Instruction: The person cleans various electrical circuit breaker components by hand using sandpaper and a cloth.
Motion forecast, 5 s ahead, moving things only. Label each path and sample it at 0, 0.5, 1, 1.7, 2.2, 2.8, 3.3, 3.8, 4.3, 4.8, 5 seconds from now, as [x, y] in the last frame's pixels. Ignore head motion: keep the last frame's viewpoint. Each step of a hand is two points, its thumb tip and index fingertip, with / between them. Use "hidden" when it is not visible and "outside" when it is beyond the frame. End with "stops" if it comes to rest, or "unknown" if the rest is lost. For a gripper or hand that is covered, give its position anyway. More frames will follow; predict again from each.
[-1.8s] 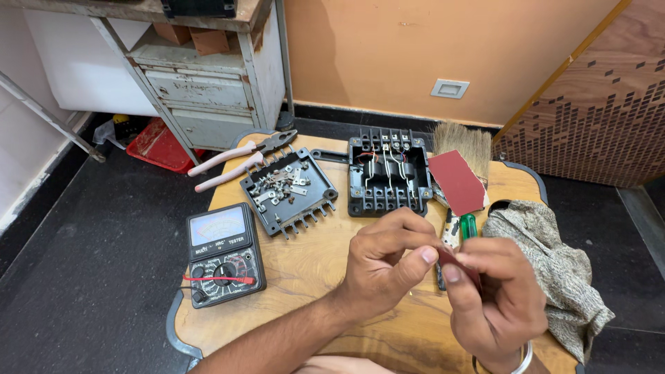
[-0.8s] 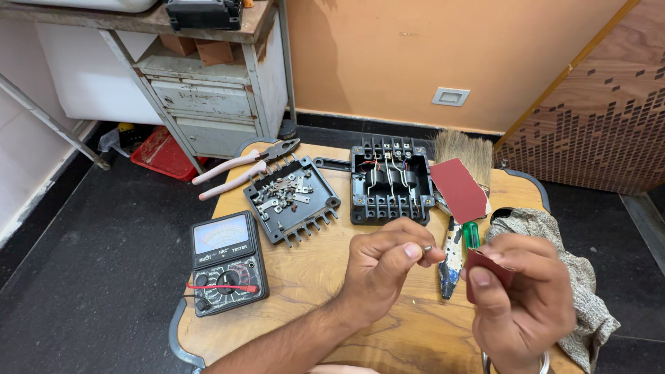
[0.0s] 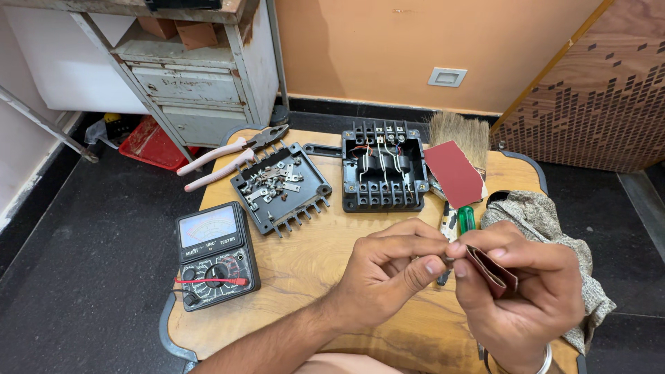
folded red sandpaper: [492, 270] [496, 270] [479, 267] [459, 240] [458, 244] [460, 249] [463, 241] [456, 234] [455, 232] [424, 219] [426, 217]
small metal contact piece: [447, 260] [451, 261] [444, 249] [441, 241] [440, 242] [439, 241] [443, 242] [435, 238] [435, 244] [411, 228] [412, 227]
left hand: [438, 266]/[457, 254] [443, 269]/[443, 252] [435, 253]/[443, 238] [432, 251]/[442, 237] [435, 252]/[440, 238] [439, 250]/[446, 238] [438, 246]/[446, 234] [432, 239]/[444, 231] [427, 241]/[437, 238] [404, 226]/[418, 228] [407, 229]/[417, 226]
right hand: [458, 257]/[497, 247] [459, 258]/[503, 250] [452, 264]/[486, 248] [473, 239]/[459, 221] [467, 244]/[458, 213] [460, 246]/[470, 231] [464, 241]/[477, 229] [459, 233]/[469, 220] [453, 232]/[465, 221] [418, 215]/[436, 205] [420, 214]/[439, 203]

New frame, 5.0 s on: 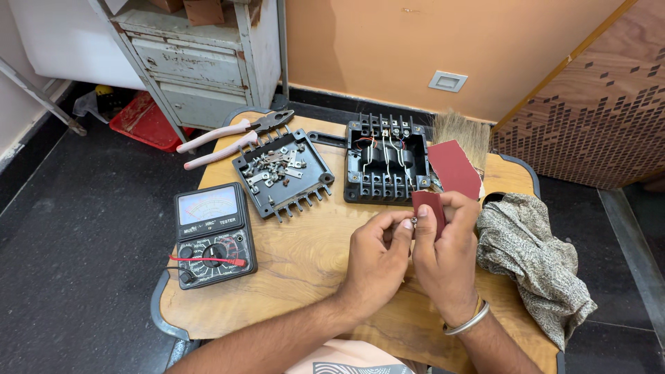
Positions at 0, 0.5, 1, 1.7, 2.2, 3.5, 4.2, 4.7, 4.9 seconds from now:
folded red sandpaper: [429, 211] [438, 218] [448, 230] [453, 226] [448, 232] [447, 234] [453, 236] [446, 240] [453, 236]
small metal contact piece: [414, 220] [419, 221] [430, 225] [434, 230] [431, 226] [431, 223] hidden hidden hidden
left hand: [409, 222]/[419, 220] [413, 224]/[419, 220] [425, 229]/[432, 233] [429, 234]/[430, 242] [426, 228]/[428, 236] [428, 223]/[438, 232] [432, 234]/[439, 239] [429, 234]/[438, 230] [434, 238]/[443, 232]
right hand: [423, 207]/[443, 199] [429, 214]/[456, 206] [455, 229]/[470, 222] [464, 225]/[480, 220] [456, 231]/[473, 225] [457, 225]/[467, 216] [462, 231]/[476, 223] [454, 234]/[469, 224] [462, 231]/[477, 222]

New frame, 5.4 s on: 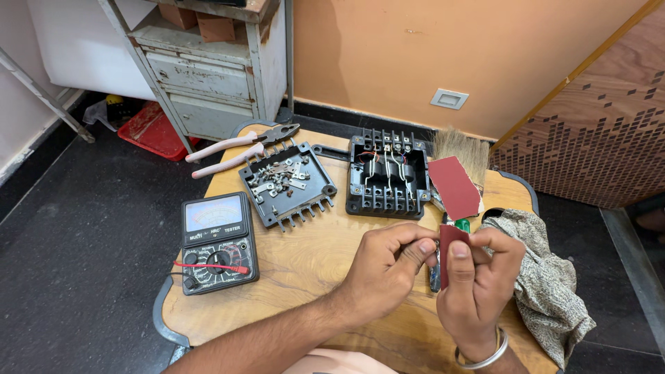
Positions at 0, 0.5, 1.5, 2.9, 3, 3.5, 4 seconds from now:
left hand: [431, 242]/[444, 242] [432, 244]/[439, 241] [435, 247]/[448, 246] [437, 246]/[445, 233] [439, 248]/[447, 236] [438, 250]/[445, 235] [439, 255]/[442, 241]

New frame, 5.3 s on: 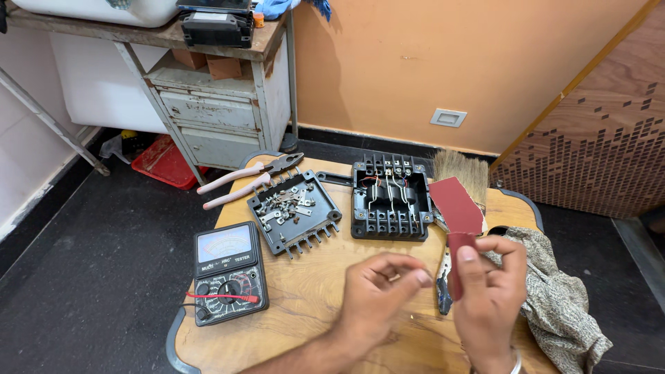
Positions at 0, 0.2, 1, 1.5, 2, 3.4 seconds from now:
folded red sandpaper: [460, 260] [455, 257] [410, 293] stops
small metal contact piece: [430, 278] [402, 253] [408, 249] [433, 256] hidden hidden
grey patterned cloth: [555, 297] [555, 297] [555, 297] [533, 277] [547, 294] [535, 288]
left hand: [420, 276]/[422, 266] [392, 255]/[395, 247] [400, 253]/[401, 246] [438, 259]/[437, 250] [514, 289]/[518, 283] [500, 280]/[499, 275]
right hand: [466, 254]/[478, 248] [461, 249]/[466, 239] [491, 236]/[488, 230] [530, 317]/[526, 288] [517, 308]/[521, 279] [515, 299]/[515, 280]

